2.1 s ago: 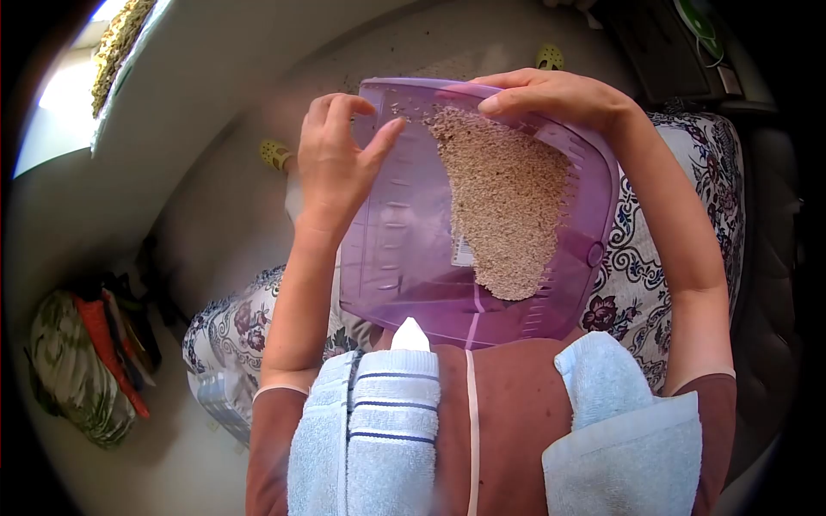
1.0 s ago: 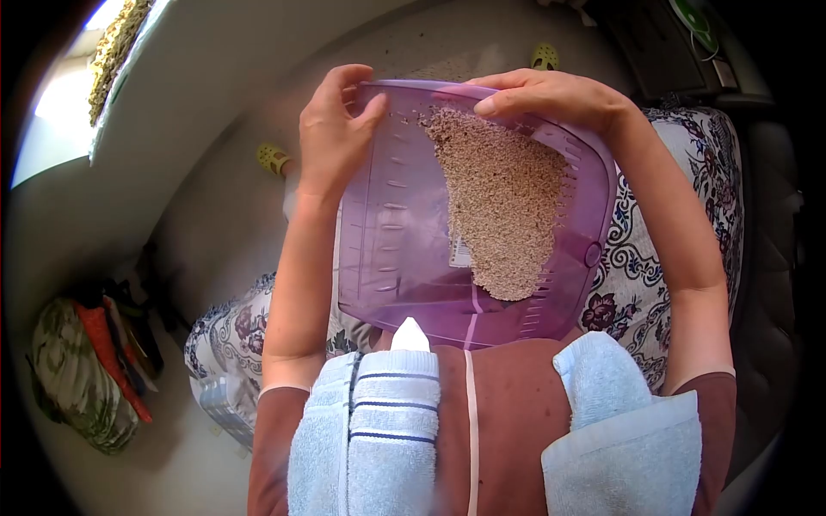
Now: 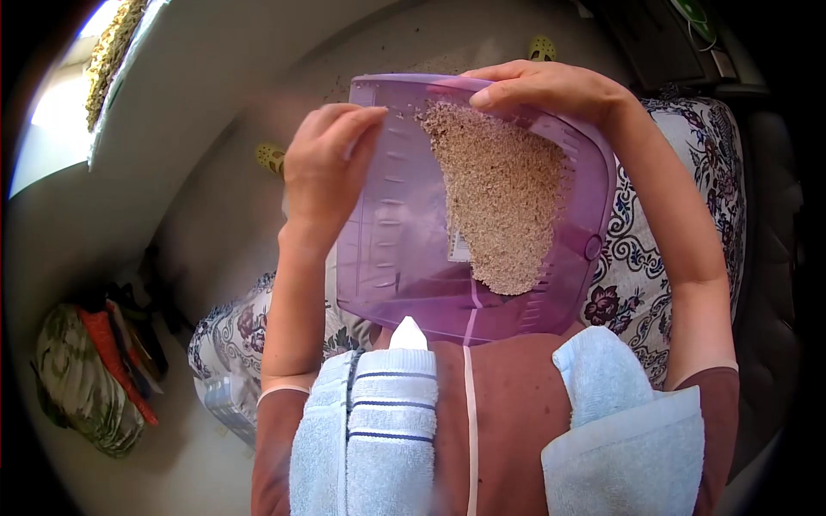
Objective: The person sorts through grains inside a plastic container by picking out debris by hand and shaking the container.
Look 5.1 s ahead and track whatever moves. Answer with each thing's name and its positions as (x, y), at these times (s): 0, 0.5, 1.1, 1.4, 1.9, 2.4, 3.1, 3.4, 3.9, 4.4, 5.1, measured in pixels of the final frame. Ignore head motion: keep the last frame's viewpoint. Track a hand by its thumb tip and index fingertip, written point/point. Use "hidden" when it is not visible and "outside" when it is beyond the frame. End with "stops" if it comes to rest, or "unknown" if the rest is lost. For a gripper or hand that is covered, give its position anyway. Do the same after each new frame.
left hand: (374, 127)/(380, 115) (442, 132)/(443, 114) (404, 112)/(405, 102) (388, 108)/(385, 105) (344, 99)/(346, 80) (406, 114)/(427, 105) (393, 104)/(392, 94) (404, 99)/(398, 94) (360, 131)/(360, 116) (424, 138)/(422, 129) (383, 105)/(392, 117)

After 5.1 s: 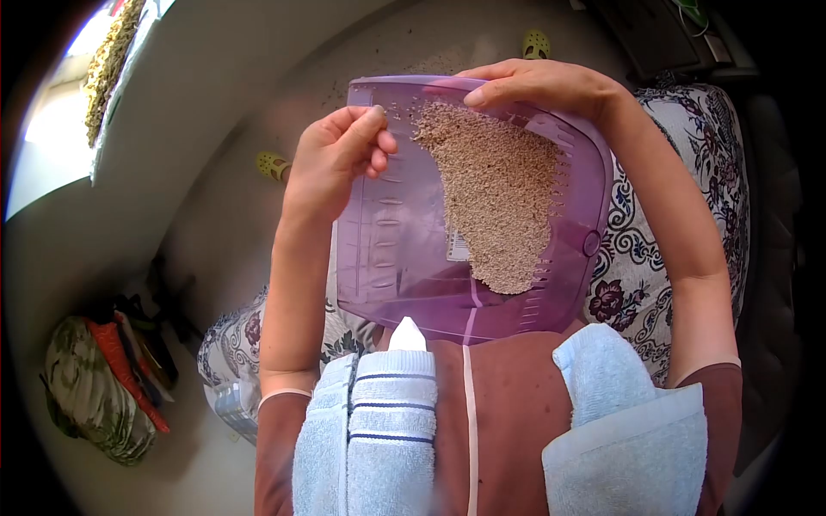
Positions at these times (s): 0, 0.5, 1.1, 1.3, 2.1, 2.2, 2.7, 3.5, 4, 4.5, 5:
translucent purple plastic dustpan with grains: (467, 208) (474, 174) (375, 152) (406, 146) (396, 154) (371, 169) (396, 166) (401, 162) (369, 179) (370, 182) (382, 178)
left hand: (371, 110)/(382, 121) (304, 216)/(358, 202) (267, 160)/(311, 147) (297, 159)/(339, 148) (291, 172)/(336, 162) (269, 185)/(315, 175) (293, 180)/(336, 180) (299, 185)/(345, 176) (277, 209)/(318, 193) (276, 212)/(318, 197) (283, 203)/(325, 192)
right hand: (471, 102)/(444, 94) (513, 69)/(482, 68) (459, 94)/(453, 68) (490, 81)/(469, 67) (476, 91)/(463, 80) (451, 109)/(443, 95) (468, 100)/(454, 94) (484, 92)/(467, 85) (443, 115)/(437, 99) (441, 117)/(430, 103) (454, 106)/(438, 104)

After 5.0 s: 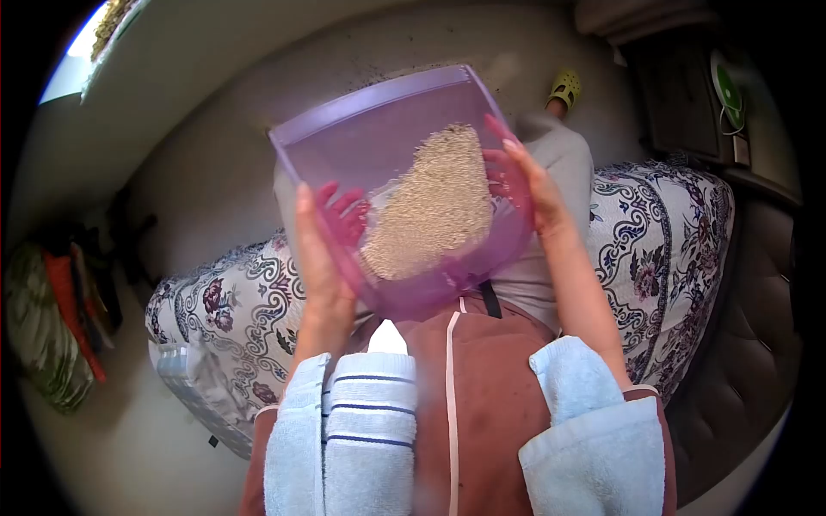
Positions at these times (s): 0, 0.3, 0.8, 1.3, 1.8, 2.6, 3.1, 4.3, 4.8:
translucent purple plastic dustpan with grains: (407, 191) (411, 180) (480, 177) (481, 240) (482, 246) (486, 239) (477, 237) (494, 246) (493, 246)
left hand: (296, 191)/(339, 186) (295, 188)/(341, 178) (309, 222)/(338, 195) (472, 124)/(476, 112) (473, 131)/(475, 120) (396, 81)/(394, 86) (335, 55)/(344, 59) (484, 133)/(481, 130) (423, 98)/(422, 109)
right hand: (502, 143)/(480, 129) (512, 137)/(488, 120) (568, 90)/(530, 74) (549, 144)/(512, 123) (542, 149)/(504, 129) (549, 152)/(508, 126) (549, 147)/(511, 124) (550, 155)/(511, 127) (553, 155)/(513, 127)

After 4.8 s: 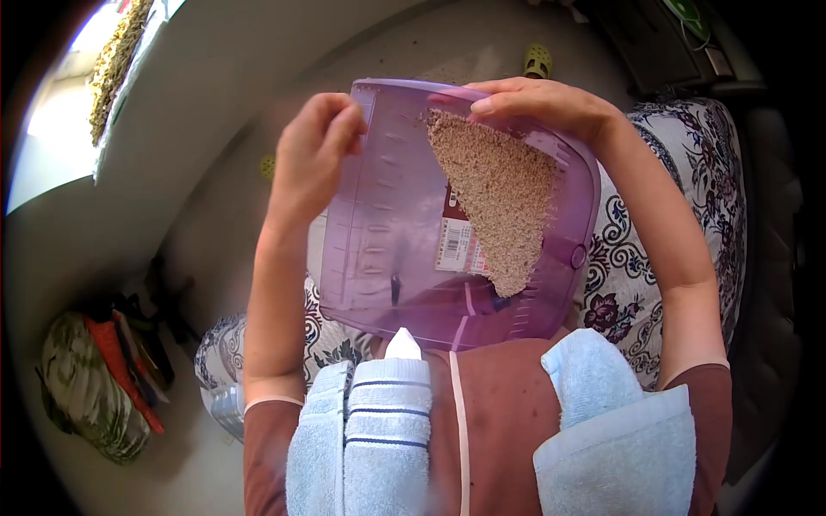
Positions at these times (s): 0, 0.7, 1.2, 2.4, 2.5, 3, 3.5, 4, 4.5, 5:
translucent purple plastic dustpan with grains: (460, 215) (460, 216) (463, 216) (468, 216) (468, 217) (466, 215) (472, 215) (461, 208) (505, 149) (375, 153)
left hand: (352, 108)/(359, 117) (434, 127)/(431, 117) (434, 134)/(428, 132) (442, 160)/(434, 133) (441, 156)/(432, 133) (429, 140)/(438, 135) (439, 172)/(453, 146) (479, 201)/(493, 183) (267, 163)/(276, 149) (264, 176)/(300, 151)
right hand: (477, 111)/(448, 104) (476, 109)/(450, 105) (477, 114)/(445, 107) (484, 112)/(455, 110) (487, 111)/(457, 109) (485, 109)/(457, 105) (493, 110)/(465, 106) (515, 111)/(484, 106) (574, 78)/(542, 64) (462, 80)/(448, 63)

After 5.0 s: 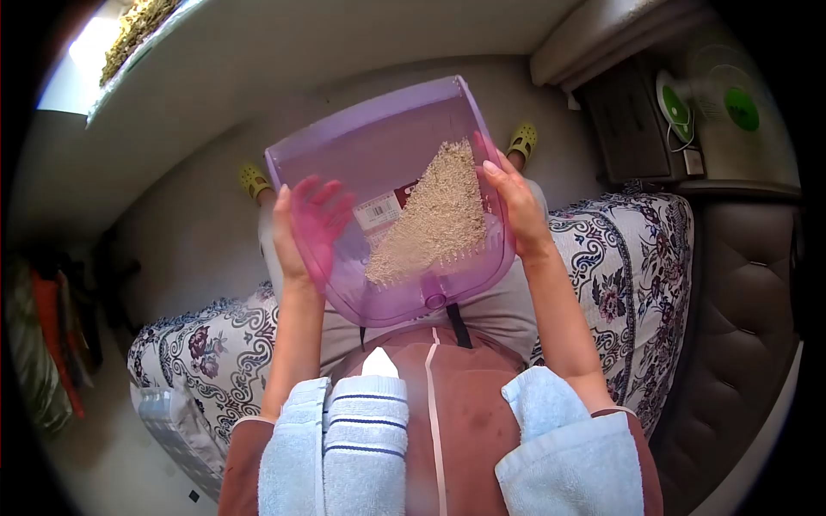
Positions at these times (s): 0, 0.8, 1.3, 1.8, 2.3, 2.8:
translucent purple plastic dustpan with grains: (392, 203) (376, 226) (357, 233) (398, 227) (397, 230) (368, 234)
left hand: (280, 191)/(318, 177) (278, 209)/(309, 198) (268, 218)/(299, 209) (309, 206)/(336, 200) (317, 215)/(337, 205) (269, 216)/(302, 204)
right hand: (487, 163)/(474, 142) (469, 195)/(461, 169) (443, 203)/(433, 181) (486, 191)/(469, 175) (487, 197)/(469, 178) (455, 212)/(447, 186)

